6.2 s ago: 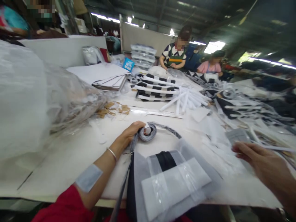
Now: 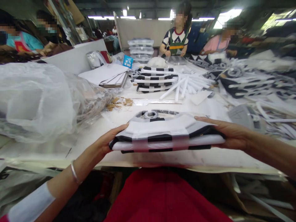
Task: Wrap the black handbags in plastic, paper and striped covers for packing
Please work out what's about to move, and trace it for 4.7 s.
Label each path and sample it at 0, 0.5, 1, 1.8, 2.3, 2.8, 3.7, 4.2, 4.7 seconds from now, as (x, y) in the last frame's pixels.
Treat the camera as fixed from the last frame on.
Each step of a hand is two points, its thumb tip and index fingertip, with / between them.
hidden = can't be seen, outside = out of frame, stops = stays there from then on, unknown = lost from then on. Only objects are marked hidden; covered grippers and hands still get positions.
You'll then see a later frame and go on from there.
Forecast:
wrapped handbag with coiled strap: (164, 131) (156, 116) (158, 66) (157, 71) (158, 67) stops
left hand: (128, 126)/(131, 127) (126, 109)/(129, 109) (149, 66)/(145, 55) (148, 80)/(150, 72) (151, 73)/(152, 65) unknown

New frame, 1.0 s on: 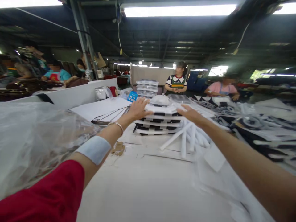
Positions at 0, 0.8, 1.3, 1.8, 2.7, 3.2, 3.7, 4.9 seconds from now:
left hand: (150, 109)/(148, 98) (149, 123)/(153, 114) (153, 117)/(155, 108) unknown

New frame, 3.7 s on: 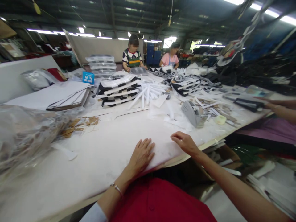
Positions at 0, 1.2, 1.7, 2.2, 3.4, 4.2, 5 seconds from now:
right hand: (173, 138)/(172, 140) (200, 167)/(200, 168) (210, 145)/(207, 140) unknown

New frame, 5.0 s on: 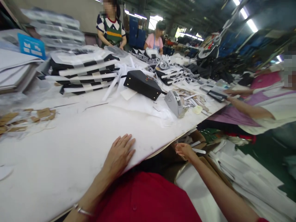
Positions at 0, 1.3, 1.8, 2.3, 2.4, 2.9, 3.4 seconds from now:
black handbag with gold clasp: (143, 85) (140, 84) (157, 55) outside (113, 47) (94, 158) (83, 153)
right hand: (175, 146)/(174, 146) (145, 89)/(147, 86) (163, 54)/(164, 59) (176, 22)/(174, 37) (148, 72)/(149, 73) (131, 135)/(128, 126) (120, 132)/(121, 114)

